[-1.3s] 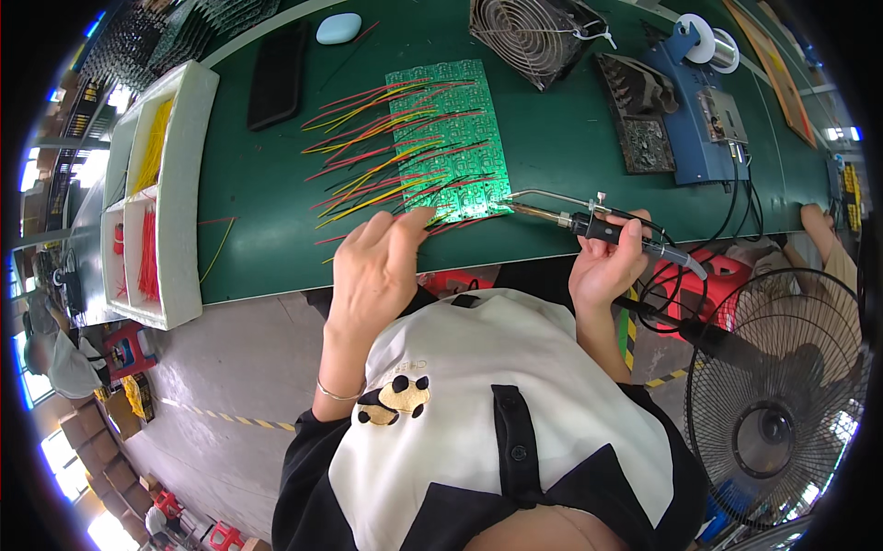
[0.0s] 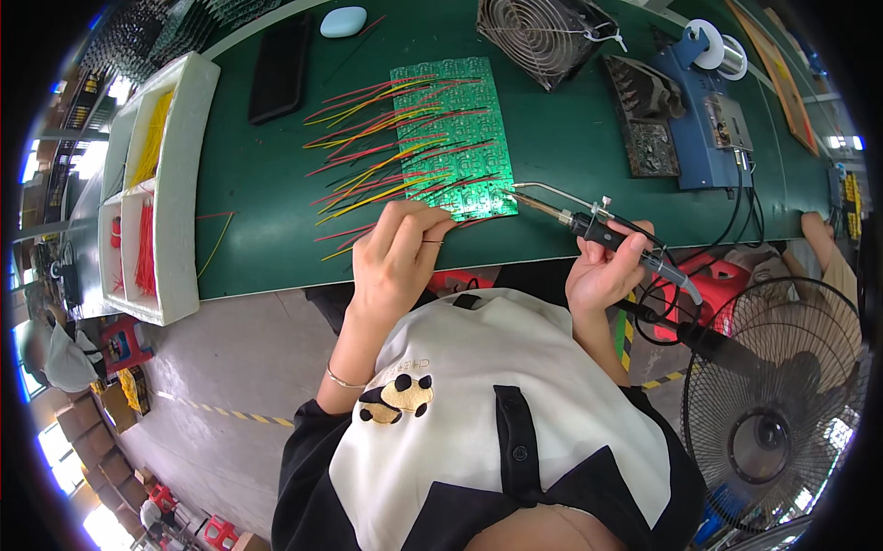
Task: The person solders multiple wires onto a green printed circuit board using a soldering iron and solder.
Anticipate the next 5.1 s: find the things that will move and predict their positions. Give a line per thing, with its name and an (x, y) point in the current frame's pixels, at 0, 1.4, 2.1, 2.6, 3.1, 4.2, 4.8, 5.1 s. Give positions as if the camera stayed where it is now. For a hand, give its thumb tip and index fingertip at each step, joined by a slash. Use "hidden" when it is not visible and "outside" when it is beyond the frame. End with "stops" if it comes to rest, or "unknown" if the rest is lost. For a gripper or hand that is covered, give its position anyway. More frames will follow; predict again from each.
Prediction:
soldering iron with solder feed tube: (593, 230) (574, 241) (579, 237) (577, 236) (572, 231) (638, 194) (609, 219) (591, 221)
short black wire: (433, 240) (454, 231) (456, 231) (455, 229) (456, 228) hidden hidden hidden
left hand: (440, 221)/(438, 219) (442, 229)/(445, 223) (440, 229)/(445, 223) (439, 226)/(446, 219) (445, 224)/(444, 218) (430, 243)/(438, 216) (424, 219)/(427, 213) (436, 226)/(438, 215)
right hand: (643, 238)/(612, 226) (613, 236)/(596, 242) (622, 232)/(601, 237) (618, 231)/(593, 237) (612, 224)/(596, 230) (627, 206)/(644, 185) (617, 239)/(624, 218) (574, 233)/(598, 213)

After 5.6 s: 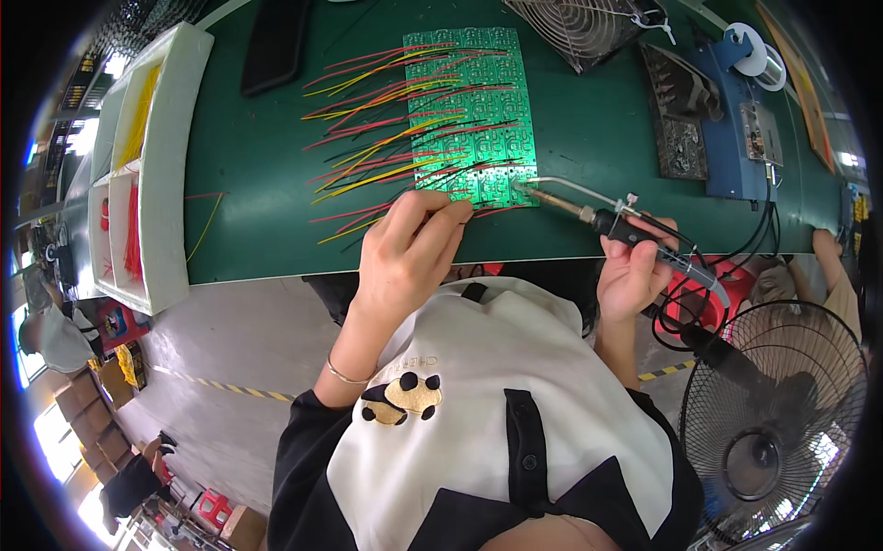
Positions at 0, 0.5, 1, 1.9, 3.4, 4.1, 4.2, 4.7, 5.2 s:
soldering iron with solder feed tube: (615, 227) (602, 231) (605, 233) (612, 226) (615, 227) (635, 232) (633, 237) (625, 242) (619, 240)
short yellow wire: (477, 209) (482, 206) (484, 207) (489, 204) (489, 203) (429, 222) (434, 223) (444, 220) (443, 221)
left hand: (446, 217)/(460, 207) (455, 222)/(464, 207) (452, 227)/(465, 205) (449, 225)/(473, 204) (448, 223)/(472, 203) (470, 208)/(481, 204) (477, 206)/(486, 200) (483, 213)/(496, 202) (482, 210)/(495, 202)
right hand: (651, 249)/(632, 219) (634, 244)/(619, 226) (637, 245)/(624, 227) (643, 228)/(625, 218) (645, 237)/(636, 222) (669, 245)/(653, 227) (669, 250)/(650, 233) (662, 246)/(642, 236) (652, 245)/(636, 235)

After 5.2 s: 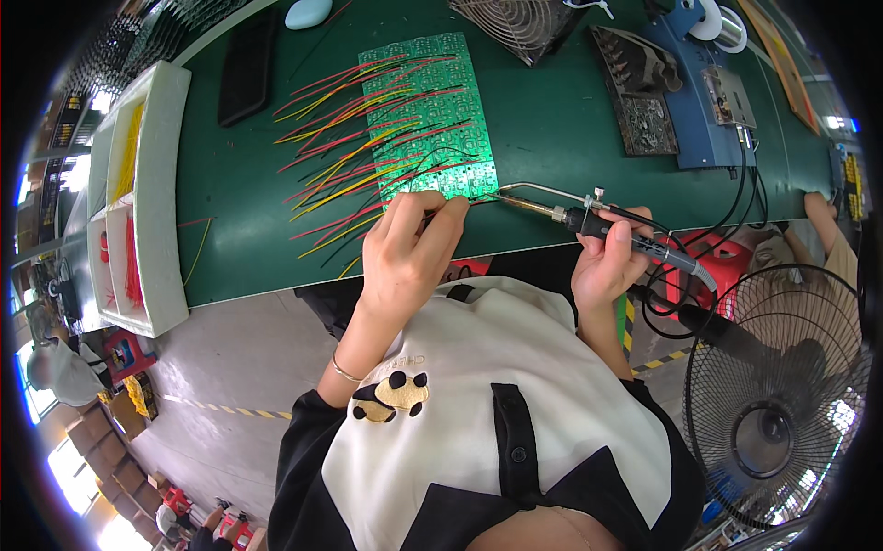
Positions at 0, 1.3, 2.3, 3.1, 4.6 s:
soldering iron with solder feed tube: (588, 223) (588, 221) (587, 215) (590, 209) (594, 206)
right hand: (622, 224)/(606, 216) (618, 223)/(605, 215) (622, 215)/(606, 210) (624, 204)/(608, 204) (627, 208)/(606, 196)

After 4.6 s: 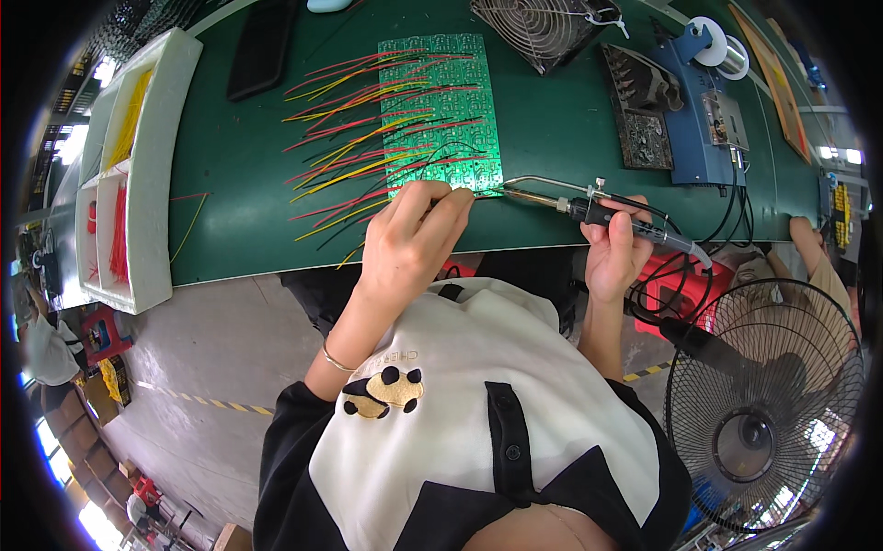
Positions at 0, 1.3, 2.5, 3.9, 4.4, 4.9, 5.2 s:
soldering iron with solder feed tube: (592, 212) (592, 212) (600, 211) (589, 215) (587, 213) (609, 207) (594, 208)
right hand: (624, 215)/(604, 203) (624, 218)/(606, 203) (628, 218)/(616, 204) (617, 219)/(604, 206) (614, 219)/(605, 204) (634, 216)/(623, 204) (623, 212)/(607, 200)

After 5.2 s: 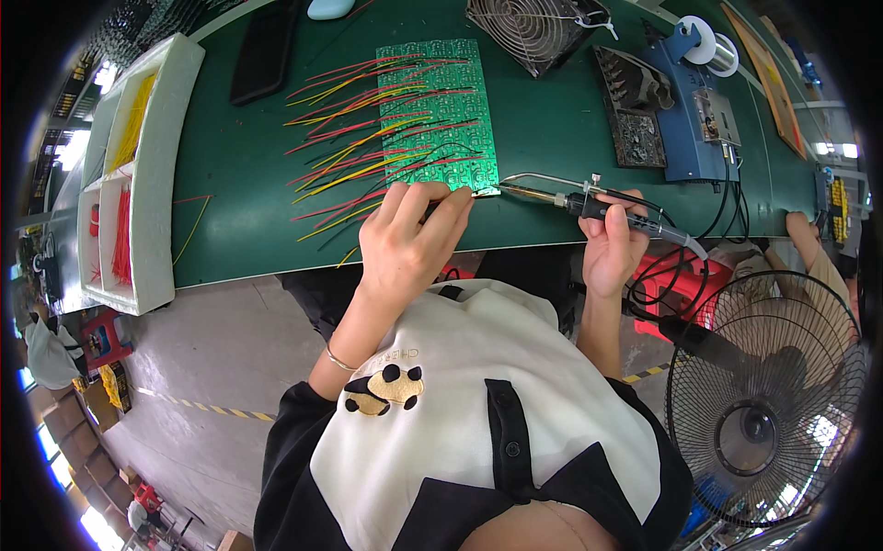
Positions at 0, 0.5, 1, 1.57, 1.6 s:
soldering iron with solder feed tube: (588, 207) (591, 210) (586, 207) (612, 171) (610, 165)
short yellow wire: (410, 215) (409, 218) (410, 215) (354, 247) (354, 247)
left hand: (457, 203)/(463, 194) (458, 207)/(466, 200) (460, 205)/(465, 199) (405, 389)/(394, 346) (377, 511)/(362, 426)
right hand: (616, 209)/(601, 198) (620, 211)/(604, 200) (616, 205)/(598, 197) (632, 187)/(626, 170) (629, 181)/(623, 165)

